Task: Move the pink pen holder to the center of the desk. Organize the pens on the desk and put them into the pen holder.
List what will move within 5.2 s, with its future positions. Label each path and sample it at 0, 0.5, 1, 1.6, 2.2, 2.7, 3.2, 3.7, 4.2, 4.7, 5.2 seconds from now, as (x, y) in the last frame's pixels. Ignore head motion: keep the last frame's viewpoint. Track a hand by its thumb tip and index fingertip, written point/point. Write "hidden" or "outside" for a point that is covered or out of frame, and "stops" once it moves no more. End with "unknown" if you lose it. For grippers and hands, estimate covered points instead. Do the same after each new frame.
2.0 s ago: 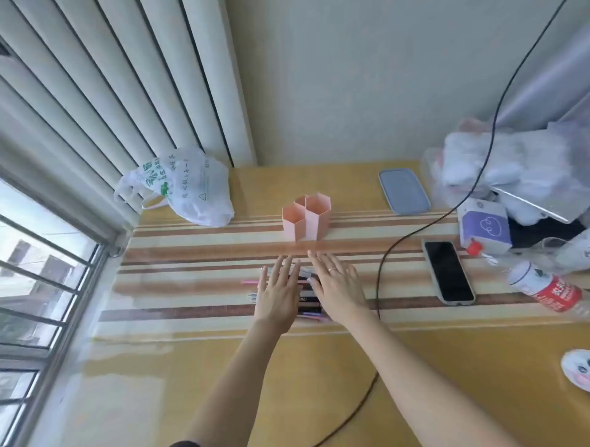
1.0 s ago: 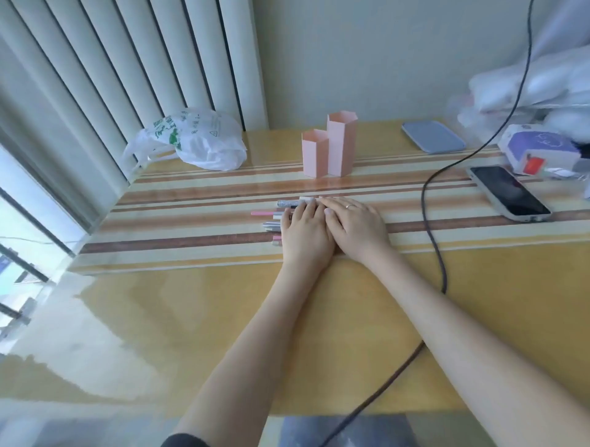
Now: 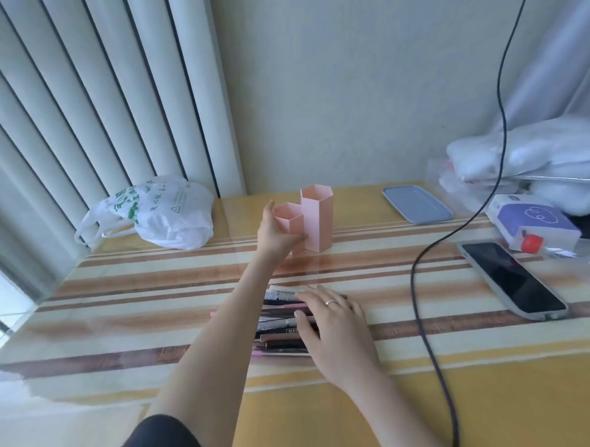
pink hexagonal pen holder: (306, 219) (195, 265) (216, 269) (205, 269) (205, 270) (213, 256) (218, 256) (219, 256) (213, 262) (199, 295) (196, 299)
thin pink pen: (240, 309) (262, 308) hidden hidden (278, 234) (278, 234) (281, 216) (273, 239) (263, 267) (255, 301) (241, 308)
bunch of assorted pens: (281, 323) (281, 323) (264, 313) (272, 301) (279, 289) (287, 282) (287, 282) (287, 282) (287, 282) (267, 315) (267, 322)
left hand: (307, 238)/(279, 207) (210, 277)/(171, 276) (223, 299)/(188, 281) (210, 306)/(175, 275) (212, 308)/(174, 276) (220, 286)/(184, 262) (226, 283)/(192, 260) (226, 282)/(190, 260) (221, 293)/(185, 266) (212, 328)/(167, 303) (210, 327)/(163, 306)
right hand: (302, 311)/(293, 290) (300, 309)/(303, 302) (276, 309)/(281, 270) (262, 302)/(293, 258) (267, 288)/(287, 252) (287, 228)/(299, 211) (285, 223)/(292, 207) (295, 228)/(293, 216) (295, 259)/(288, 263) (281, 284)/(281, 287) (265, 308)/(277, 277)

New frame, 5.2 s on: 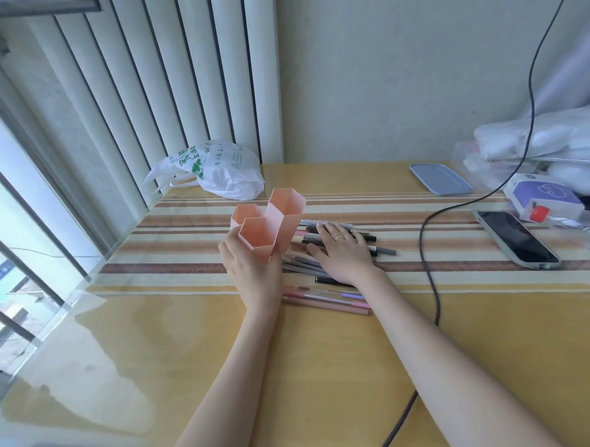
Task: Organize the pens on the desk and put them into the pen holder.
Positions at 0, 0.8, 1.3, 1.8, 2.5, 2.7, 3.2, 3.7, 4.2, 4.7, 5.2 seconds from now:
pink hexagonal pen holder: (268, 223) (256, 242) (244, 251) (243, 258) (245, 244) (250, 238) (254, 229) (268, 227) (266, 228) (256, 229) (265, 232)
dusty pink pencil: (326, 306) (304, 330) (288, 325) (290, 309) (295, 277) (298, 252) (288, 249) (290, 239) (280, 251) (274, 248) (277, 256)
pink and white pen: (324, 299) (324, 299) (324, 299) (324, 299) (324, 299) (324, 299) (324, 299) (324, 299) (324, 299) (288, 311) (343, 253)
bunch of assorted pens: (318, 247) (345, 239) stops
left hand: (276, 246)/(244, 226) (266, 266)/(229, 247) (253, 279)/(218, 263) (253, 285)/(215, 267) (255, 273)/(218, 252) (261, 265)/(224, 243) (255, 270)/(237, 226) (266, 266)/(251, 225) (261, 269)/(247, 226) (253, 269)/(237, 228) (265, 264)/(247, 227)
right hand: (311, 243)/(319, 224) (301, 286)/(310, 289) (286, 341)/(302, 335) (292, 325)/(301, 317) (304, 285)/(312, 281) (310, 264)/(313, 260) (299, 250)/(306, 221) (311, 238)/(323, 242) (318, 236)/(315, 223) (284, 312)/(293, 304) (359, 227)/(377, 202)

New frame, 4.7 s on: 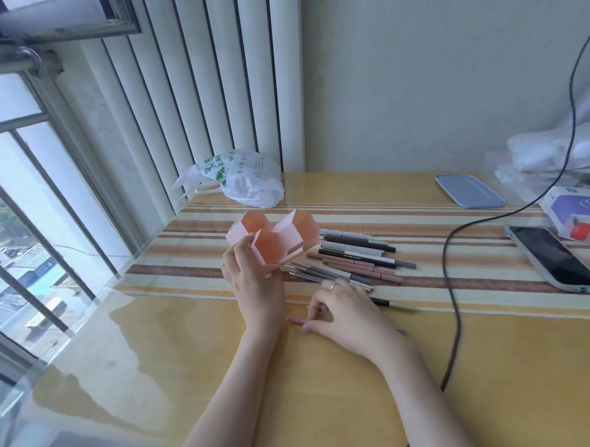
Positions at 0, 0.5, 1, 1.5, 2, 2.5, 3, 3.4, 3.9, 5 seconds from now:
pink hexagonal pen holder: (272, 238) (281, 241) (285, 242) (285, 242) (277, 240) (283, 242) (282, 243) (283, 242) (272, 240) (273, 241)
dusty pink pencil: (290, 256) (293, 265) (295, 269) (297, 270) (289, 265) (297, 270) (297, 270) (303, 276) (284, 265) (284, 265)
pink and white pen: (300, 322) (356, 266) (375, 246) (337, 248) (328, 241) (336, 247) (337, 248) (341, 250) (324, 231) (319, 234)
clear and purple pen: (335, 315) (335, 315) (335, 315) (335, 315) (309, 322) (355, 260) (369, 249) (328, 269) hidden hidden
black pen with gold end: (380, 302) (380, 302) (380, 302) (380, 302) (380, 302) (380, 302) (380, 302) (380, 302) (342, 291) (335, 254)
left hand: (268, 277)/(253, 236) (280, 273)/(264, 236) (286, 273)/(266, 238) (282, 276)/(267, 238) (278, 270)/(259, 239) (281, 276)/(265, 238) (280, 275)/(266, 239) (275, 283)/(269, 239) (271, 272)/(252, 240) (271, 273)/(251, 241)
right hand: (296, 322)/(306, 315) (375, 240)/(394, 215) (407, 239)/(421, 240) (369, 246)/(359, 242) (303, 322)/(313, 318) (394, 237)/(409, 233) (404, 239)/(421, 246) (340, 261)/(347, 271) (336, 285)/(341, 281) (332, 268)/(328, 233)

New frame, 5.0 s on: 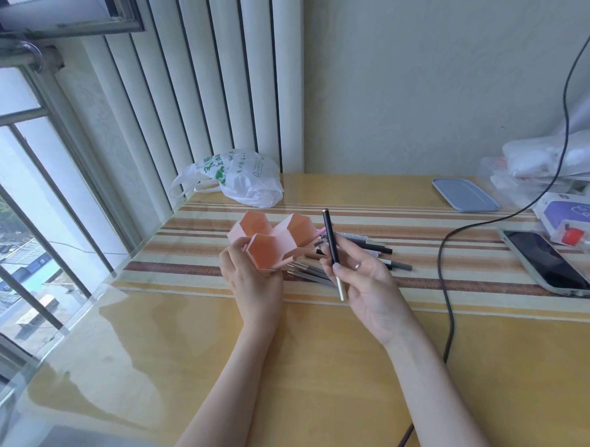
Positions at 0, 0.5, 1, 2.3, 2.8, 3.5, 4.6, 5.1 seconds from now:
dusty pink pencil: (282, 264) (283, 264) (299, 272) (281, 264) (279, 263) (286, 266) (284, 266) (280, 263)
pink and white pen: (318, 234) (323, 232) (341, 244) (324, 230) (320, 228) (329, 235) (326, 235) (321, 230)
black pen with gold end: (334, 253) (325, 251) (321, 257) (280, 258) stops
slim gray pen: (313, 279) (313, 279) (313, 279) (323, 281) (324, 271) (334, 246) (298, 255) hidden
slim gray pen with silver end: (336, 278) (336, 278) (336, 278) (336, 278) (336, 278) (336, 278) (336, 278) (322, 277)
left hand: (269, 272)/(250, 239) (276, 267)/(253, 239) (275, 280)/(267, 239) (280, 266)/(255, 239) (277, 266)/(254, 239) (276, 271)/(258, 239) (276, 270)/(256, 239) (278, 264)/(252, 240)
right hand: (330, 267)/(326, 232) (347, 248)/(349, 235) (346, 246)/(352, 241) (352, 281)/(351, 278) (351, 254)/(356, 249) (369, 238)/(373, 229) (350, 257)/(347, 249) (359, 281)/(354, 275)

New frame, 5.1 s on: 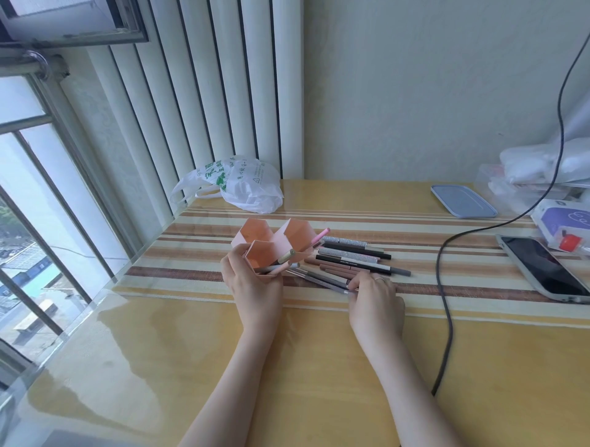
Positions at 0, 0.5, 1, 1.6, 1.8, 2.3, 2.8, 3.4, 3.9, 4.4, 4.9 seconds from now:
pink and white pen: (320, 236) (319, 235) (319, 235) (322, 238) (322, 237) (325, 240) (331, 245) (322, 240) stops
slim gray pen with silver end: (321, 282) (324, 271) (331, 265) (349, 251) (346, 251) (357, 250) (320, 258) (315, 251) stops
slim gray pen with silver ends: (324, 277) (324, 277) (324, 277) (324, 277) (324, 277) (324, 277) (324, 277) (326, 281) (327, 281) (355, 263) (348, 236)
right hand: (358, 286)/(353, 280) (351, 266)/(348, 266) (364, 253)/(367, 247) (382, 242)/(395, 244) (378, 246)/(395, 242) (391, 245)/(414, 243) (338, 265)/(336, 265) (361, 287)/(363, 278) (358, 290)/(379, 278) (366, 260)/(369, 261) (393, 245)/(392, 242)

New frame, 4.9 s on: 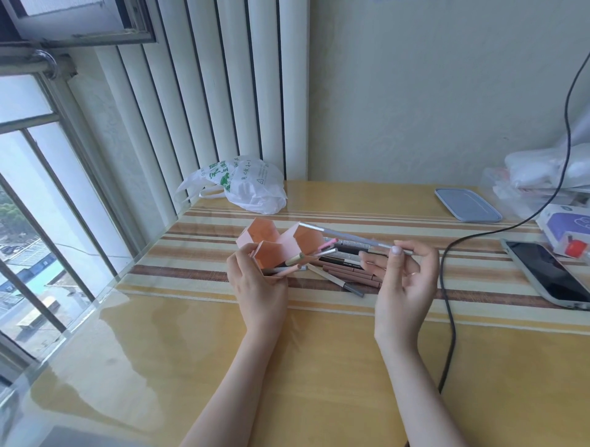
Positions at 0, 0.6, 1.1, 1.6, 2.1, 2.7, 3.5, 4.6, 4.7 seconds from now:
pink and white pen: (327, 244) (333, 249) (336, 241) (329, 235) (327, 233) (327, 235) (341, 246) (331, 239) (331, 239)
slim gray pen with silver ends: (355, 239) (361, 254) (329, 261) (320, 252) (318, 251) (319, 251) hidden (326, 252) (326, 252)
white pen with gray cap: (336, 281) (336, 281) (336, 281) (336, 281) (335, 281) (341, 270) (302, 264) (284, 266) (284, 265)
brown pen: (361, 288) (361, 288) hidden hidden hidden hidden hidden (349, 281) (350, 283)
right hand: (397, 248)/(396, 245) (387, 250)/(407, 248) (342, 267)/(340, 261) (362, 269)/(362, 264) (358, 282)/(356, 279) (367, 256)/(375, 243) (336, 264)/(334, 265) (379, 289)/(375, 281) (380, 289)/(374, 283)

